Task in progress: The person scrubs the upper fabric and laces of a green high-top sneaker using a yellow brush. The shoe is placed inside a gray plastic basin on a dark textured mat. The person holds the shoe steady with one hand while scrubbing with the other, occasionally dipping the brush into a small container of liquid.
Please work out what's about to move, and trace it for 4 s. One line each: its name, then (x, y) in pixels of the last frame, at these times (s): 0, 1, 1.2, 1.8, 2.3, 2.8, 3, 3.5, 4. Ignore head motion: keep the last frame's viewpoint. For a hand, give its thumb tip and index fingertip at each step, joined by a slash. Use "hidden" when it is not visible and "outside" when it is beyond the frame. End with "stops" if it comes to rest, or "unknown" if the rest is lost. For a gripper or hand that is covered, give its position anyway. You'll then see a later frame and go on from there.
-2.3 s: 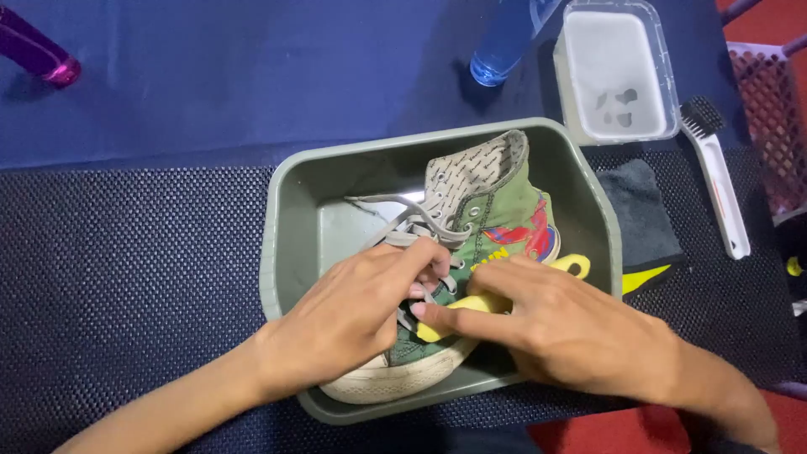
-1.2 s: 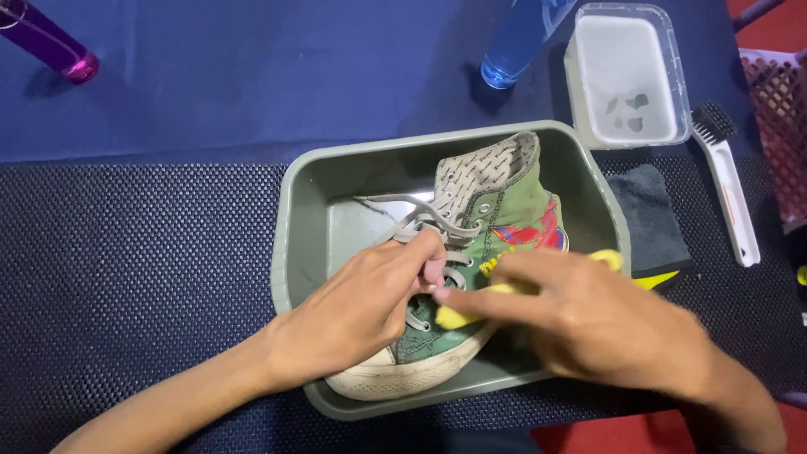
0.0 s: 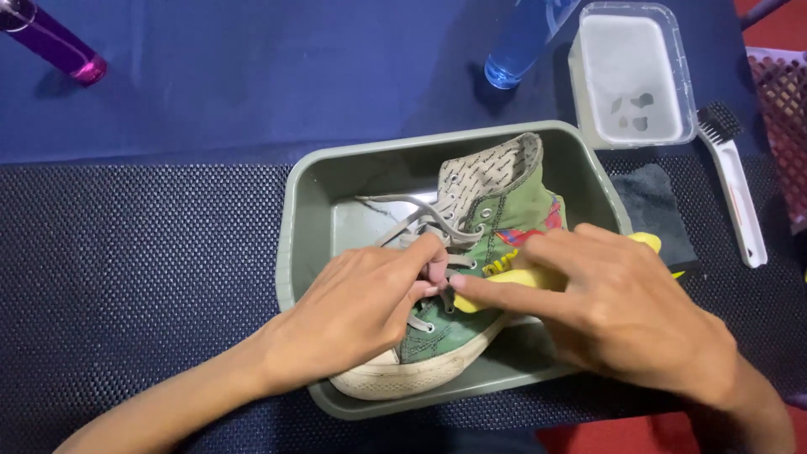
yellow scrub brush: (545, 274) (513, 305) (505, 288) (485, 301) (487, 308) (497, 293) (491, 295) (495, 298) (515, 301)
left hand: (424, 287)/(432, 280) (387, 310)/(414, 316) (415, 296)/(407, 286) (426, 277)/(400, 290) (428, 275)/(406, 294) (429, 275)/(410, 296) (429, 274)/(408, 295) (428, 273)/(405, 299) (426, 277)/(406, 305)
right hand: (548, 283)/(463, 278) (488, 330)/(464, 326) (480, 302)/(465, 305) (451, 320)/(445, 316) (446, 339)/(455, 340) (471, 313)/(443, 318) (484, 309)/(438, 313) (469, 319)/(470, 329) (505, 319)/(458, 323)

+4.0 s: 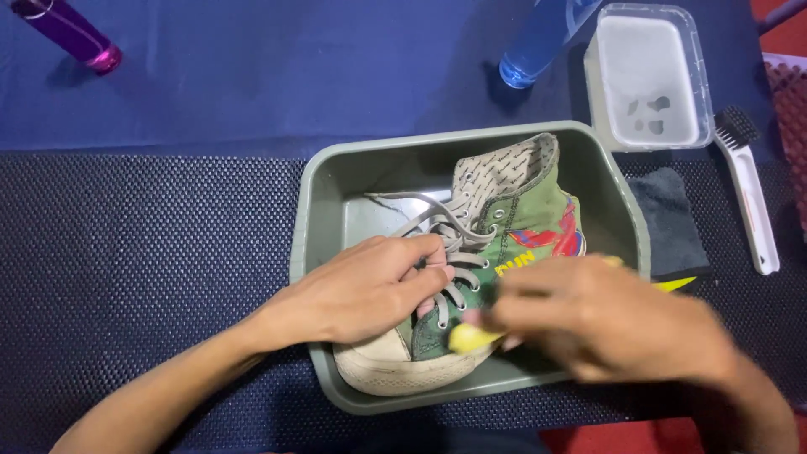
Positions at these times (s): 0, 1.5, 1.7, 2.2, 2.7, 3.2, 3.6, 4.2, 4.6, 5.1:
yellow scrub brush: (532, 303) (538, 317) (495, 335) (489, 326) (486, 322) (504, 324) (544, 325) (530, 325) (557, 306) (563, 305)
left hand: (443, 276)/(422, 304) (441, 303)/(437, 281) (442, 304)/(443, 279) (440, 301)/(441, 279) (439, 297)/(438, 280) (437, 299)/(439, 284) (441, 292)/(438, 282) (442, 293)/(437, 284) (446, 295)/(440, 285) (448, 294)/(445, 296)
right hand: (522, 321)/(473, 323) (564, 352)/(488, 339) (496, 356)/(447, 351) (484, 340)/(428, 331) (475, 335)/(427, 326) (504, 344)/(435, 320) (552, 358)/(457, 325) (513, 358)/(451, 327) (592, 338)/(480, 328) (556, 331)/(484, 320)

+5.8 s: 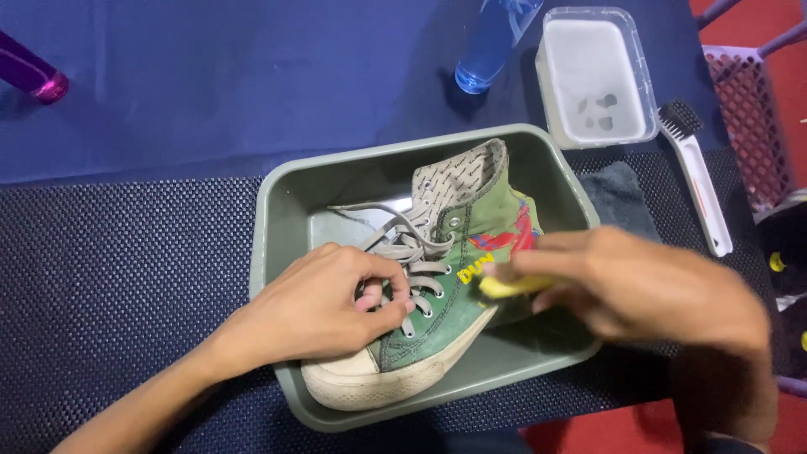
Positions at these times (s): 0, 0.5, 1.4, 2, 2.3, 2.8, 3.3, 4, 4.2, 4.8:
yellow scrub brush: (561, 269) (557, 264) (558, 266) (568, 248) (544, 259) (545, 252) (532, 247) (523, 249) (525, 247) (512, 248)
left hand: (401, 305)/(398, 320) (408, 313)/(398, 329) (404, 317)/(397, 334) (426, 308)/(420, 296) (421, 305)/(428, 308) (421, 312)/(430, 295) (424, 331)/(425, 299) (417, 348)/(424, 282) (418, 348)/(419, 289) (419, 344)/(418, 289)
right hand: (539, 316)/(490, 296) (554, 283)/(488, 281) (567, 281)/(490, 293) (553, 272)/(495, 272) (547, 285)/(470, 283) (552, 271)/(474, 276) (516, 279)/(467, 284) (509, 278)/(461, 289) (497, 280)/(455, 288) (491, 268)/(439, 280)

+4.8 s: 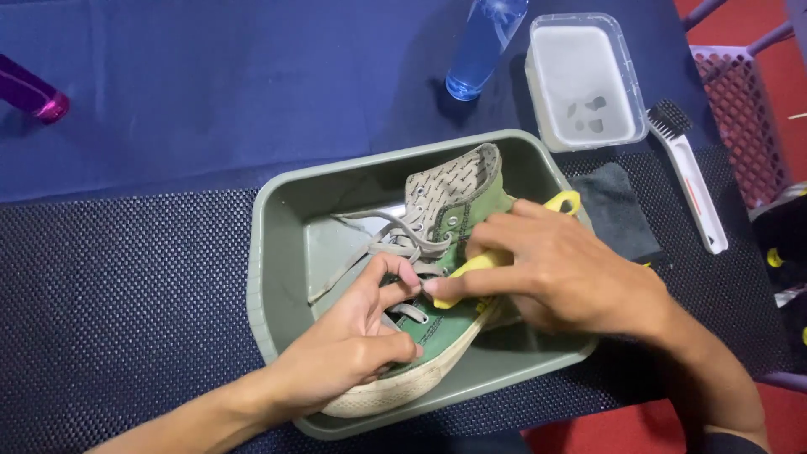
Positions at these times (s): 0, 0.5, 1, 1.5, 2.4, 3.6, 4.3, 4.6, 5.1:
yellow scrub brush: (504, 252) (512, 248) (518, 241) (516, 236) (526, 235) (545, 233) (550, 232) (538, 265) (537, 275)
right hand: (484, 272)/(434, 286) (499, 271)/(442, 284) (522, 250)/(446, 269) (502, 251)/(436, 258) (526, 250)/(448, 258) (535, 267)/(475, 272) (546, 263)/(482, 271) (524, 294)/(464, 303) (519, 303)/(463, 325)

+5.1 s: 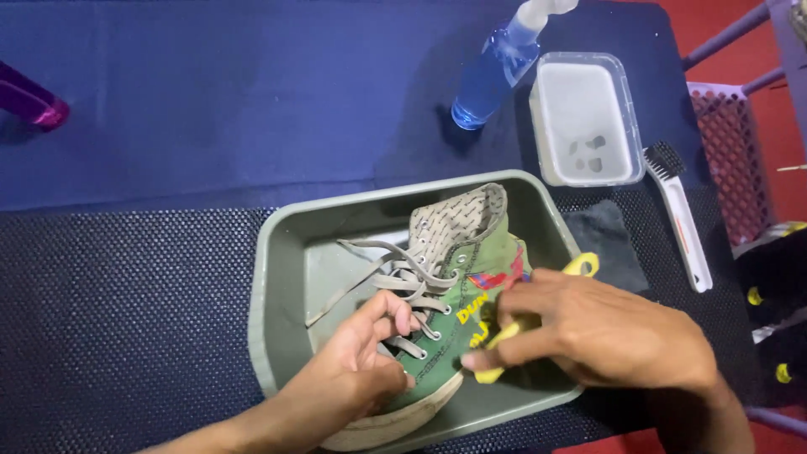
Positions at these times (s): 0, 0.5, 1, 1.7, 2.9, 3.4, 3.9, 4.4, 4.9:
yellow scrub brush: (535, 319) (533, 303) (499, 313) (499, 317) (516, 313) (511, 315) (527, 300) (545, 302) (550, 292)
right hand: (515, 344)/(461, 365) (506, 342)/(451, 346) (477, 342)/(424, 351) (467, 353)/(417, 351) (478, 343)/(431, 336) (490, 334)/(429, 345) (556, 334)/(462, 340) (483, 335)/(517, 355) (479, 316)/(510, 335)

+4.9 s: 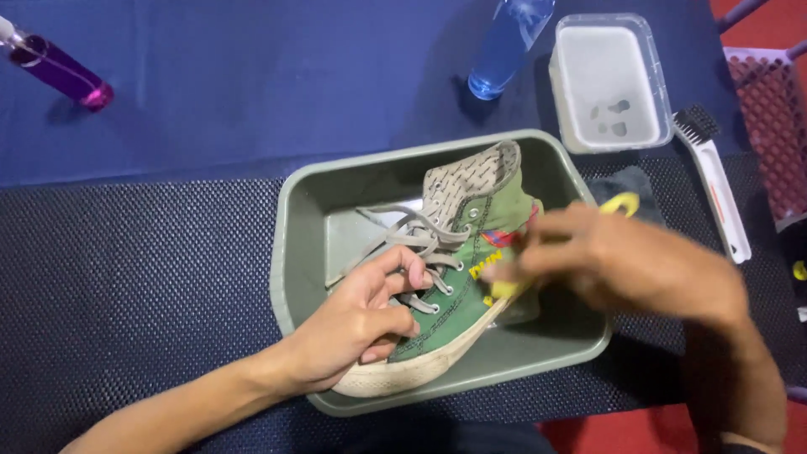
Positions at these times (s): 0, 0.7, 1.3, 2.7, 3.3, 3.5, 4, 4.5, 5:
yellow scrub brush: (562, 247) (559, 244) (519, 259) (558, 276) (573, 242) (564, 252) (542, 247) (538, 232) (538, 240)
right hand: (490, 272)/(522, 293) (489, 269)/(540, 279) (543, 286)/(448, 274) (551, 299)/(481, 314) (610, 268)/(507, 268) (496, 280)/(539, 298) (546, 266)/(471, 272) (542, 244)/(460, 245) (531, 255)/(462, 264)

